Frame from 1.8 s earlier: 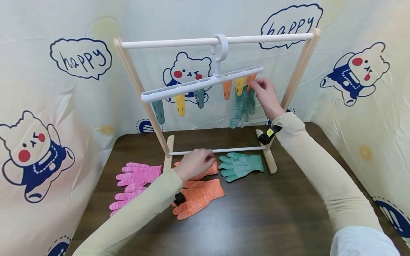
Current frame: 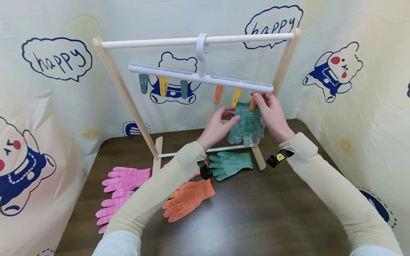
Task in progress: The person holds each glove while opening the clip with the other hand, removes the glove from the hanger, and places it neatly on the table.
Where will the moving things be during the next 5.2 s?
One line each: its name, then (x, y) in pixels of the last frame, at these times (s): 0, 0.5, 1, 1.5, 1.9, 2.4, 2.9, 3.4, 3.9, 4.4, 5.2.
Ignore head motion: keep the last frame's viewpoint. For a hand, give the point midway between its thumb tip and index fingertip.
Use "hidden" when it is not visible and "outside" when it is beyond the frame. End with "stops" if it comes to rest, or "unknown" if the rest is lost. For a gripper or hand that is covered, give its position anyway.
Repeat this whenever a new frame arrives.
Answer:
green knit glove: (246, 124) (247, 130) (249, 132) (245, 132) (242, 135) (235, 135) (228, 145) (226, 151) (232, 163) (238, 174) (242, 186)
white hanger with colored clips: (201, 80) (202, 79) (202, 79) (199, 80) (199, 80) (198, 80) (202, 78) (203, 79) (209, 78) stops
left hand: (231, 113) (235, 121) (236, 124) (232, 126) (228, 129) (221, 129) (218, 135) (218, 141) (226, 154) (234, 165) (242, 174)
right hand: (247, 94) (248, 98) (249, 99) (248, 99) (246, 100) (246, 101) (245, 102) (248, 97) (248, 112) (253, 130) (263, 134)

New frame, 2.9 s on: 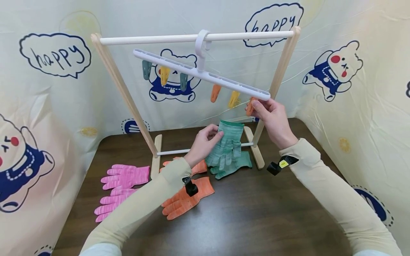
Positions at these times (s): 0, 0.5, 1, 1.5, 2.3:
green knit glove: (227, 144) (225, 150) (231, 162) (237, 172) (241, 185)
left hand: (217, 133) (218, 139) (225, 152) (233, 163) (241, 172)
right hand: (245, 100) (247, 95) (247, 111) (252, 128) (262, 133)

